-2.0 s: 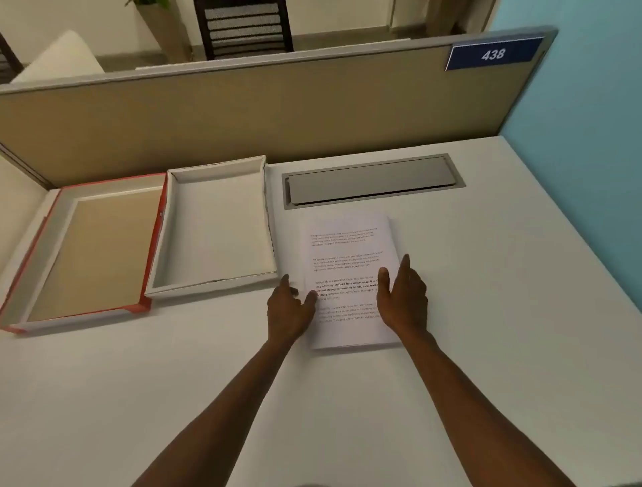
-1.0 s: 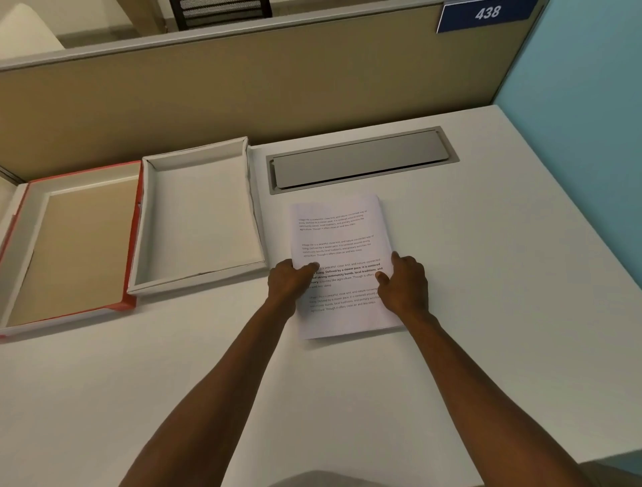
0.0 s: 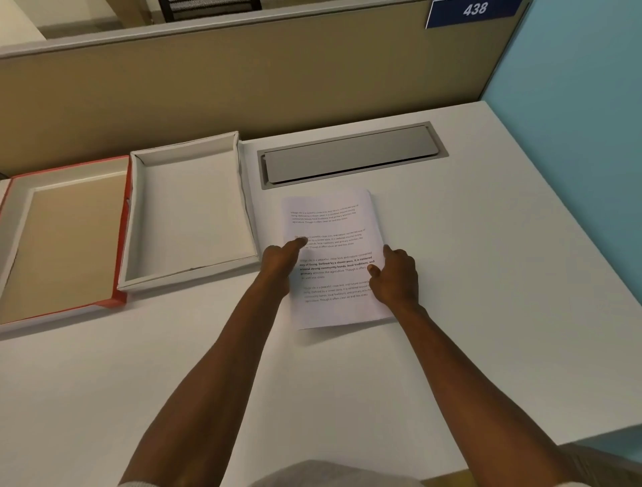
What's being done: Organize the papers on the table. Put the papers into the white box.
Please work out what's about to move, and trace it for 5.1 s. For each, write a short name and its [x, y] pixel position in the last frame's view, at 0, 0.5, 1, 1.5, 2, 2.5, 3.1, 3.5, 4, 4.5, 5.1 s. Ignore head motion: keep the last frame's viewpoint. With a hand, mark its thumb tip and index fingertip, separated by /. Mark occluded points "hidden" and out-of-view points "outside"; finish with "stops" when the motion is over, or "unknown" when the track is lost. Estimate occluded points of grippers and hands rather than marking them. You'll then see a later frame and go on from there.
stack of printed papers: [335, 258] [339, 258] [336, 243] [341, 232] [343, 243] [343, 249] [341, 258] [295, 264] [153, 195] [164, 190] [167, 200]
left hand: [306, 238]/[293, 247] [312, 241]/[302, 239] [311, 239]/[296, 224] [309, 250]/[282, 219] [310, 267]/[295, 244] [303, 277]/[295, 257] [292, 289]/[291, 265] [254, 305]/[249, 278] [129, 221]/[122, 208] [154, 205]/[142, 203] [158, 206]/[137, 190]
right hand: [370, 267]/[387, 250] [370, 248]/[390, 242] [375, 215]/[385, 214] [386, 236]/[403, 209] [379, 259]/[394, 226] [373, 272]/[384, 250] [381, 284]/[388, 261] [354, 293]/[356, 271] [229, 209]/[234, 196] [212, 195]/[225, 190] [218, 209]/[229, 201]

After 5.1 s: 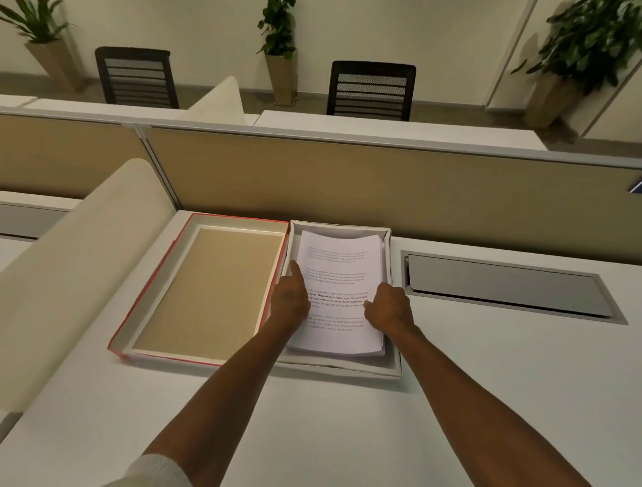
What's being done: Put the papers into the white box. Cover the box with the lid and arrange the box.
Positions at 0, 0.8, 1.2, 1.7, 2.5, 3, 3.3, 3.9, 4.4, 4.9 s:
stack of printed papers: [338, 293] [329, 292] [313, 304] [313, 304] [313, 304] [313, 304] [313, 304] [313, 304] [313, 304] hidden
red-edged box lid: [207, 289] [207, 289] [207, 289] [207, 289] [214, 291] [207, 295] [203, 282] [219, 274] [229, 272] [293, 300]
left hand: [311, 286]/[296, 263] [318, 313]/[312, 282] [325, 313]/[314, 284] [294, 317]/[288, 296] [177, 340]/[155, 323] [142, 340]/[126, 342] [142, 329]/[106, 324] [182, 333]/[132, 305] [165, 335]/[208, 338] [214, 352]/[208, 319]
right hand: [363, 305]/[374, 299] [330, 329]/[343, 303] [330, 331]/[345, 303] [333, 330]/[346, 303] [235, 377]/[229, 369] [216, 380]/[212, 373] [180, 303]/[198, 296] [166, 239]/[166, 244] [197, 238]/[194, 236] [373, 325]/[364, 319]

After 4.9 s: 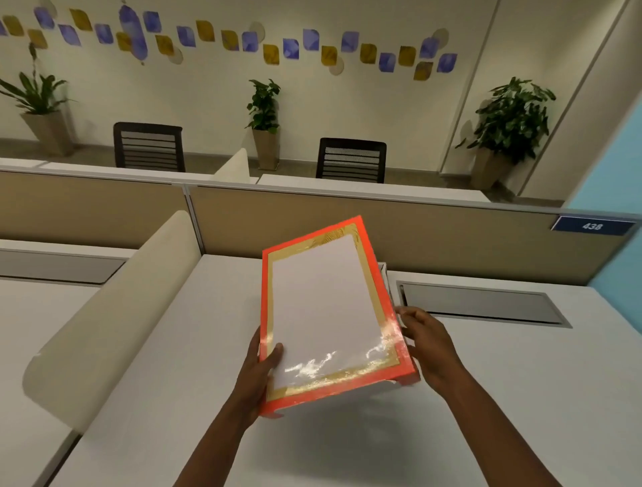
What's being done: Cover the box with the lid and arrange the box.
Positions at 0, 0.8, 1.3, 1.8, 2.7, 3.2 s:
red-edged box lid: [326, 313] [354, 314] [352, 308] [351, 313] stops
left hand: [283, 345]/[269, 325] [323, 329]/[304, 313] [316, 313]/[304, 305] [304, 316]/[302, 312] [318, 300]/[305, 283] [310, 321]/[296, 310]
right hand: [400, 314]/[392, 312] [407, 338]/[409, 331] [403, 330]/[402, 326] [401, 336]/[403, 330] [386, 317]/[397, 302] [398, 334]/[410, 327]

